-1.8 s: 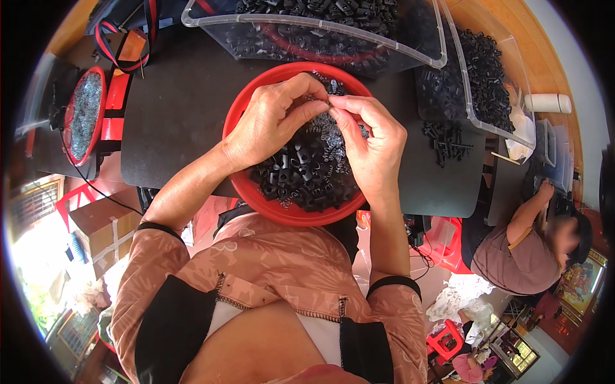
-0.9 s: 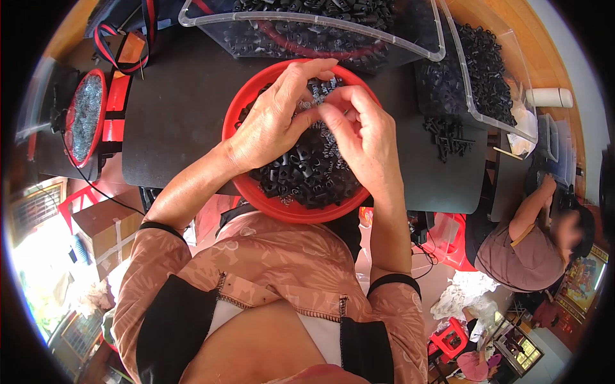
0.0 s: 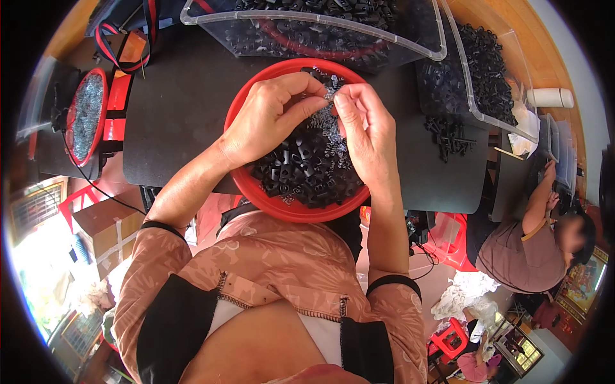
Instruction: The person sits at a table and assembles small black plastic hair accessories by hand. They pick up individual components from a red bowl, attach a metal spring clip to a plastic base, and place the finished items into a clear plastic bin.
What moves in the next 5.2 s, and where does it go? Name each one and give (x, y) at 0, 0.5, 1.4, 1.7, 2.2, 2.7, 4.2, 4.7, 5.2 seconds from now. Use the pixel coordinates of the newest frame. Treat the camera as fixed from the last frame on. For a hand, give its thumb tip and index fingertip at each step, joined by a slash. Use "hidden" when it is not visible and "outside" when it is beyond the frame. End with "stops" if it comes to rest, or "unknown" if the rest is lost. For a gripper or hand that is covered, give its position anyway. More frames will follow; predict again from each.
tangled clump of metal springs: (331, 97) (331, 97) (335, 103) (332, 104) (328, 106) (332, 103) (332, 106) (335, 108) (322, 118)
left hand: (321, 105)/(320, 95) (325, 100)/(311, 106) (323, 108)/(320, 98) (324, 103)/(315, 109) (323, 97)/(314, 103) (316, 92)/(312, 109) (324, 108)/(317, 108) (327, 107)/(325, 98) (322, 101)/(302, 132)
right hand: (334, 98)/(335, 100) (342, 96)/(342, 94) (340, 93)/(334, 106) (336, 101)/(335, 103) (332, 106)/(329, 112) (333, 109)/(338, 101) (332, 107)/(340, 110) (336, 109)/(339, 110) (328, 118)/(331, 117)

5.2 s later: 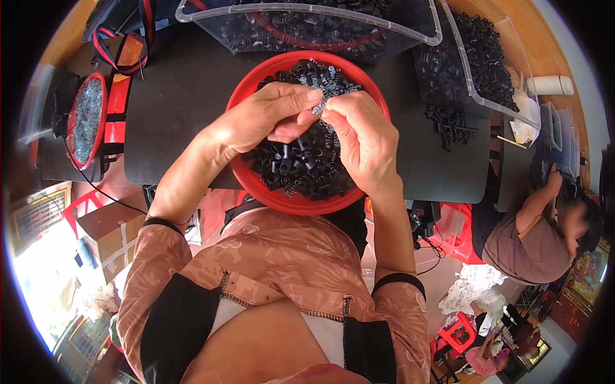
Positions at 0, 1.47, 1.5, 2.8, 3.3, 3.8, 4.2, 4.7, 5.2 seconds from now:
tangled clump of metal springs: (319, 108) (329, 100) (327, 99) (327, 96) (334, 101) (333, 116) (404, 98) (395, 62) (395, 62)
left hand: (318, 90)/(300, 122) (319, 97)/(322, 98) (317, 97)/(319, 97) (321, 96)/(317, 99) (326, 104)/(327, 104) (322, 105)/(327, 105) (310, 78)/(315, 78) (307, 78)/(310, 76) (319, 95)/(319, 92)
right hand: (326, 107)/(329, 106) (334, 101)/(325, 119) (330, 102)/(327, 113) (332, 105)/(334, 95) (339, 106)/(331, 116) (338, 122)/(336, 120) (411, 115)/(413, 106) (386, 145)/(389, 134) (374, 159)/(377, 144)

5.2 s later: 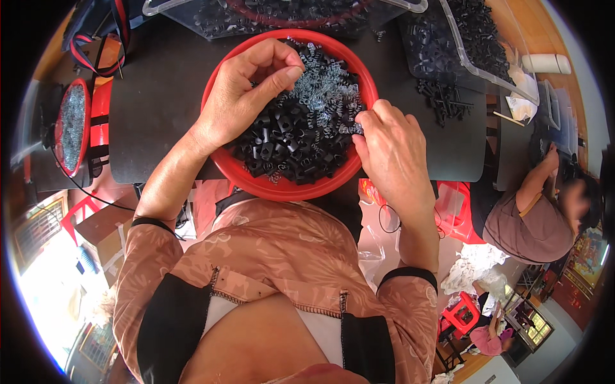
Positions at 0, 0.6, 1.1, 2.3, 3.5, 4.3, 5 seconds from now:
tangled clump of metal springs: (355, 129) (351, 107) (321, 91) (311, 75) (316, 78) (311, 78) (314, 90)
left hand: (297, 73)/(298, 70) (316, 110)/(317, 89) (314, 96)/(312, 87) (302, 81)/(299, 72) (306, 81)/(310, 64) (300, 81)/(303, 70) (301, 85)/(310, 74)
right hand: (363, 138)/(366, 122) (349, 120)/(357, 99) (334, 97)/(329, 83) (316, 86)/(322, 75) (319, 87)/(324, 78) (321, 82)/(311, 91) (329, 78)/(314, 91)

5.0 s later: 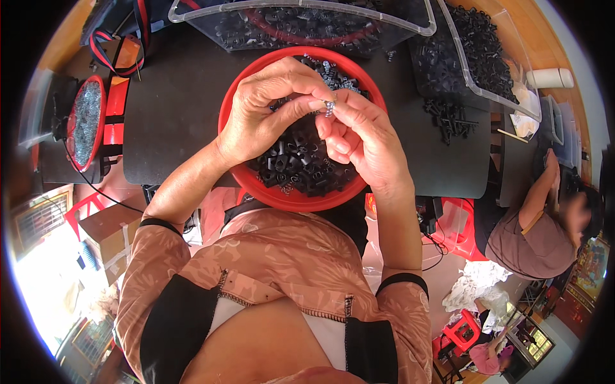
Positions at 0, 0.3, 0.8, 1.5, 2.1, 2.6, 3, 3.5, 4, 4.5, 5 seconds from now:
tangled clump of metal springs: (329, 108) (336, 93) (328, 95) (329, 105) (322, 93) (325, 101) (338, 100) (346, 112) (338, 109) (370, 75) (347, 73)
left hand: (317, 102)/(326, 92) (320, 93)/(325, 85) (318, 102)/(319, 94) (315, 108)/(319, 97) (315, 104)/(311, 96) (317, 108)/(315, 101) (318, 102)/(313, 98) (319, 98)/(321, 87) (333, 80)/(334, 70) (366, 81)/(363, 80) (340, 77)/(342, 84)
right hand: (343, 97)/(328, 108) (336, 100)/(341, 93) (329, 108)/(335, 94) (340, 107)/(333, 117) (327, 107)/(331, 94) (327, 111)/(332, 99) (344, 102)/(338, 101) (348, 119)/(352, 104) (344, 111)/(346, 100) (365, 83)/(362, 67) (360, 72)/(354, 65)

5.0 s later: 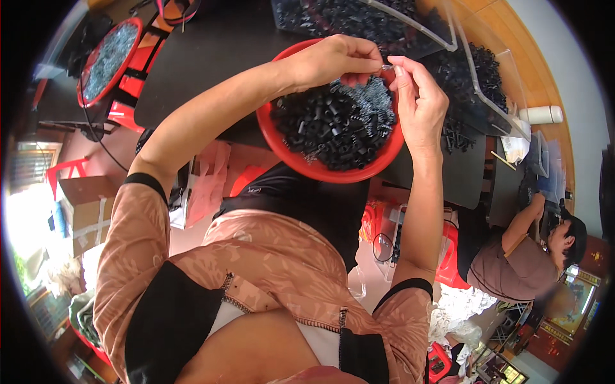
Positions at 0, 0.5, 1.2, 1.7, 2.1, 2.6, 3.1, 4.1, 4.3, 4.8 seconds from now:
tangled clump of metal springs: (386, 67) (371, 64) (371, 72) (370, 67) hidden hidden hidden hidden hidden hidden
black plastic base piece: hidden hidden hidden hidden hidden hidden hidden hidden (356, 77) (363, 67)
small metal spring: hidden hidden hidden hidden hidden hidden (364, 78) (378, 67) (383, 69) (376, 69)
left hand: (381, 68)/(378, 76) (370, 61)/(365, 70) (361, 74)/(366, 62) (358, 59)/(348, 79) (354, 83)/(355, 67) (351, 78)/(352, 71) (359, 75)/(354, 70) (331, 119)/(341, 101) (353, 87)/(358, 79) (354, 70)/(367, 62)
right hand: (397, 68)/(393, 63) (374, 67)/(372, 68) (372, 76)/(374, 79) (371, 76)/(376, 63) (368, 110)/(374, 87) (372, 87)/(375, 82) (364, 83)/(371, 83) (380, 72)/(381, 73) (385, 72)/(384, 74) (377, 75)/(381, 79)

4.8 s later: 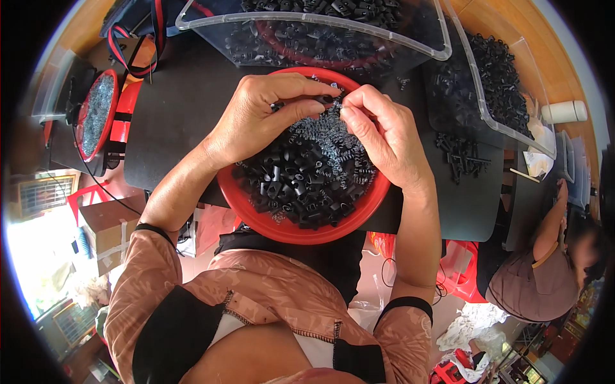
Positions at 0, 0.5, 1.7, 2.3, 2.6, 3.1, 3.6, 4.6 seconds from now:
black plastic base piece: (326, 100) (321, 103) (306, 67) (311, 77) (313, 78) (313, 80) (316, 83) (322, 106)
left hand: (314, 107)/(331, 91) (310, 110)/(326, 94) (297, 75)/(308, 66) (308, 83)/(319, 74) (305, 83)/(315, 74) (308, 86)/(320, 75) (308, 88)/(319, 77) (316, 112)/(322, 99)
right hand: (341, 111)/(349, 114) (336, 116)/(343, 117) (313, 185)/(310, 169) (310, 187)/(301, 173) (310, 185)/(304, 171) (307, 182)/(303, 166) (296, 185)/(295, 170) (341, 110)/(339, 85)

